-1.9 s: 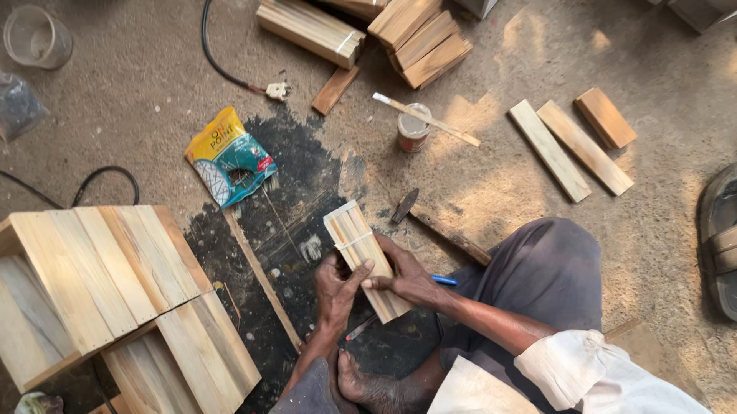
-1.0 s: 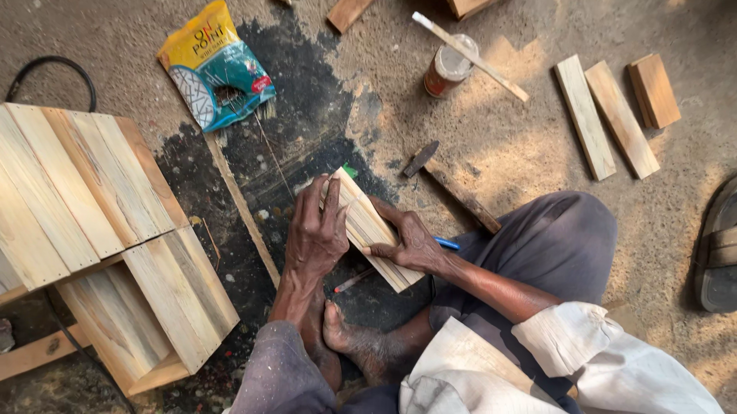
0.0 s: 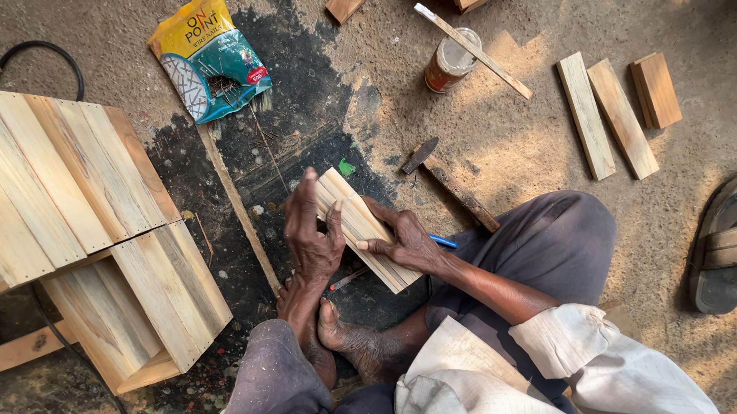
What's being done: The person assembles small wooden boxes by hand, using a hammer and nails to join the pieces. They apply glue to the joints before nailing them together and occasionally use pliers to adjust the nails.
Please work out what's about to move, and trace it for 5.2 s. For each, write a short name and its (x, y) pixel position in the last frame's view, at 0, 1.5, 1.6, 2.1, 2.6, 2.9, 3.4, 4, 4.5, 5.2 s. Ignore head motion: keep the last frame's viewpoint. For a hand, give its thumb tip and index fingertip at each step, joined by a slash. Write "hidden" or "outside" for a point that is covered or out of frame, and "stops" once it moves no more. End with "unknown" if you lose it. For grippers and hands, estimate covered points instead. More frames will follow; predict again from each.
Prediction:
bundle of pale wooden slats: (367, 230) (311, 194) (310, 197) (325, 189) (324, 195) (324, 197) (325, 198) (345, 187) (352, 175) (346, 181)
left hand: (338, 200)/(313, 174) (339, 213)/(300, 166) (344, 222)/(304, 168) (341, 210)/(308, 172) (340, 207)/(315, 176) (342, 209)/(315, 177) (341, 209)/(317, 179) (349, 209)/(330, 167) (358, 191)/(336, 153) (358, 205)/(326, 169)
right hand: (359, 250)/(361, 198) (390, 213)/(383, 194) (403, 222)/(397, 209) (404, 249)/(395, 224) (359, 202)/(348, 178) (348, 186)/(332, 161) (330, 171)/(331, 163) (359, 173)/(347, 159) (398, 197)/(385, 178) (385, 214)/(379, 203)

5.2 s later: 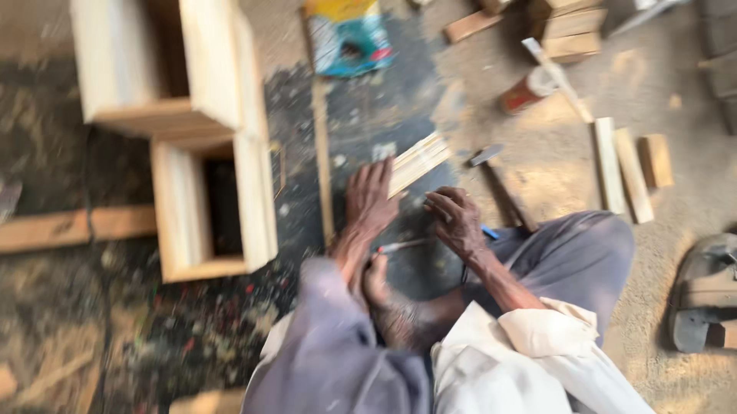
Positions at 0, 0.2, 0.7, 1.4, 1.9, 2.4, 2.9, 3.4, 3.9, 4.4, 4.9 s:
bundle of pale wooden slats: (403, 171) (395, 173) (390, 181) (377, 181) (394, 172) (395, 172) (394, 170) (385, 173) (367, 189) (378, 206) (413, 201)
wooden-handled hammer: (504, 190) (504, 190) (504, 190) (497, 190) (468, 169) (463, 161) (456, 165) (445, 175) (471, 175) (484, 171) (484, 171)
left hand: (405, 196)/(391, 155) (398, 196)/(386, 154) (390, 202)/(380, 163) (367, 207)/(354, 174) (393, 200)/(380, 159) (393, 197)/(381, 161) (396, 197)/(380, 158) (390, 201)/(371, 159) (347, 197)/(334, 183) (369, 227)/(355, 206) (394, 225)/(387, 204)
right hand: (429, 208)/(429, 195) (428, 171)/(430, 159) (416, 157)/(418, 158) (476, 197)/(497, 169) (442, 193)/(456, 152) (437, 181)/(441, 149) (435, 189)/(428, 146) (431, 191)/(421, 152) (446, 192)/(446, 163) (412, 206)/(446, 173) (421, 203)/(410, 202)

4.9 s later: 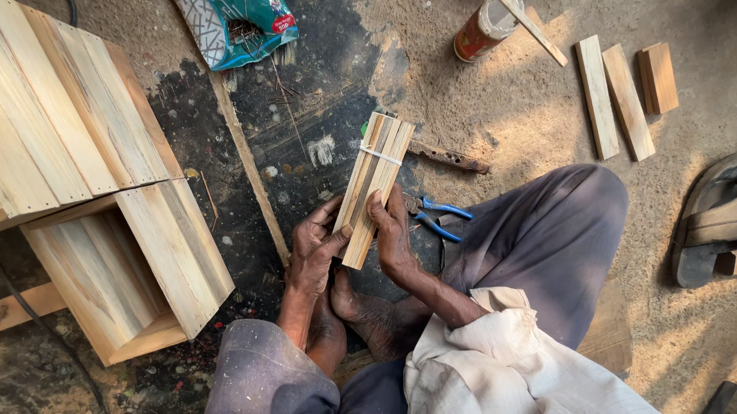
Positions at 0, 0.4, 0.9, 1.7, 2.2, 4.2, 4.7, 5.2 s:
bundle of pale wooden slats: (372, 190) (377, 192) (375, 199) (385, 208) (391, 185) hidden hidden (301, 128)
wide chisel with wooden handle: hidden hidden hidden hidden hidden outside outside (682, 395)
left hand: (353, 226)/(345, 196) (356, 223)/(350, 190) (360, 215)/(351, 193) (359, 221)/(335, 188) (366, 215)/(350, 193) unknown
right hand: (378, 196)/(371, 188) (370, 205)/(378, 194) (347, 256)/(366, 221) (381, 279)/(391, 264) (381, 254)/(393, 249) (676, 259)/(697, 260) outside (677, 378)/(685, 367)

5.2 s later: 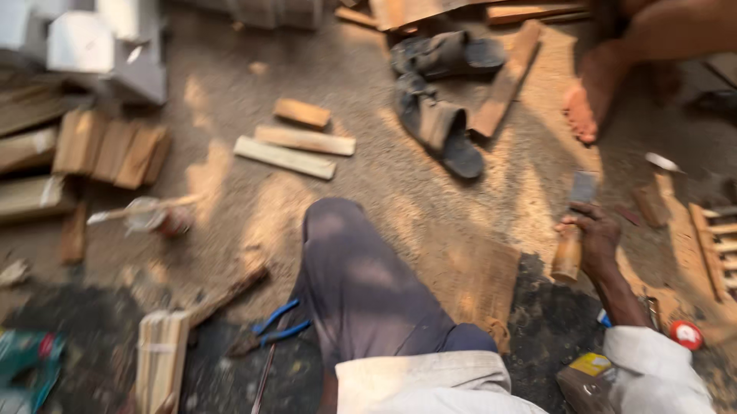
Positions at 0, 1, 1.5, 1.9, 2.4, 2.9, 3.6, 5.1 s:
bundle of pale wooden slats: (160, 362) (152, 389) (148, 401) (150, 398) (153, 388) (162, 403) (109, 346) (108, 261)
wide chisel with wooden handle: (573, 228) (68, 401) (68, 396) (79, 404) (62, 336) (403, 158) (432, 184) (263, 170)
left hand: (195, 380)/(126, 368) (209, 357)/(148, 367) (202, 360)/(144, 368) (204, 354)/(144, 365) (207, 355)/(150, 366) (213, 388)/(160, 388) (153, 331)/(93, 314) (36, 225)/(45, 187)
right hand: (572, 213)/(569, 198) (167, 332)/(163, 326) (147, 346)/(132, 340) (154, 342)/(128, 359) (168, 268)/(171, 267) (428, 152)/(437, 150) (443, 191)/(454, 186) (297, 188)/(301, 188)

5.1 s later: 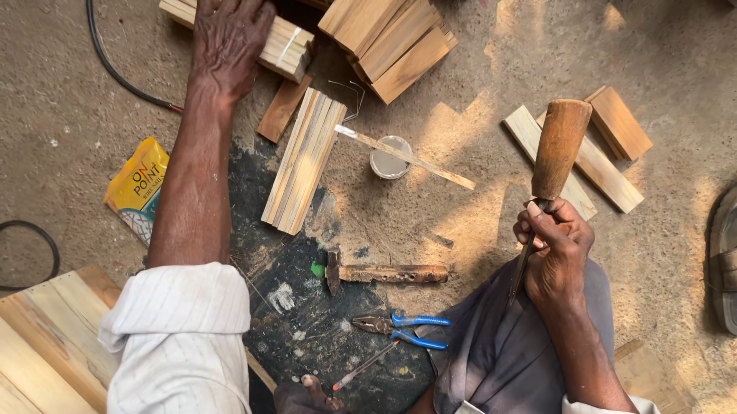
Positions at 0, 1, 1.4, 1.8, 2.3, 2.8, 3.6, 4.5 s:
bundle of pale wooden slats: (240, 30) (274, 331) (273, 332) (272, 332) (275, 331) (279, 328) (291, 355) (297, 356)
wide chisel with wooden handle: (547, 190) (394, 332) (323, 355) (315, 310) (353, 343) (616, 217) (608, 248) (608, 248)
white plastic strap: (289, 46) (311, 273) (323, 266) (318, 260) (324, 261) (321, 267) (332, 284) (337, 276)
left hand: (232, 44)/(262, 5) (323, 302)/(286, 270) (333, 295)/(290, 266) (334, 295)/(290, 264) (335, 296)/(288, 264) (330, 304)/(286, 272) (331, 328)/(298, 297) (343, 336)/(298, 305)
right hand: (535, 208)/(534, 207) (359, 311)/(376, 295) (305, 331)/(308, 312) (309, 296)/(304, 289) (333, 310)/(334, 299) (620, 202)/(621, 197) (395, 322)/(391, 297) (366, 293)/(350, 273)

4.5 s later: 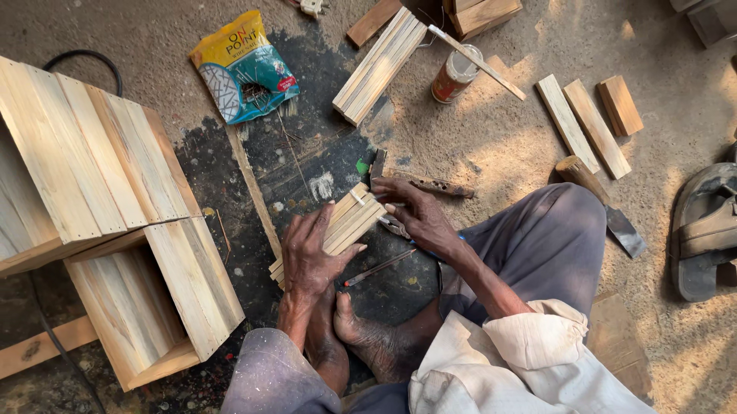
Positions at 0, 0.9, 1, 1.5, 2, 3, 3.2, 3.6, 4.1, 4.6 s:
bundle of pale wooden slats: (328, 235) (320, 232) (314, 207) (317, 35) outside outside stops
white plastic strap: (360, 199) (679, 159) (695, 162) (672, 162) stops
pair of short brown wooden pieces: hidden hidden hidden hidden hidden outside outside outside outside (371, 136)
left hand: (358, 250)/(328, 204) (350, 244)/(327, 199) (344, 223)/(318, 173) (341, 68)/(311, 18) (350, 25)/outside outside outside outside outside (356, 153)/(352, 139)
right hand: (392, 208)/(382, 186) (681, 186)/(693, 171) (733, 217)/outside (394, 201)/(366, 182) (392, 197)/(381, 175) (383, 208)/(372, 180) (383, 203)/(372, 180) (389, 203)/(375, 175) (389, 173)/(381, 155) (391, 155)/(384, 140)

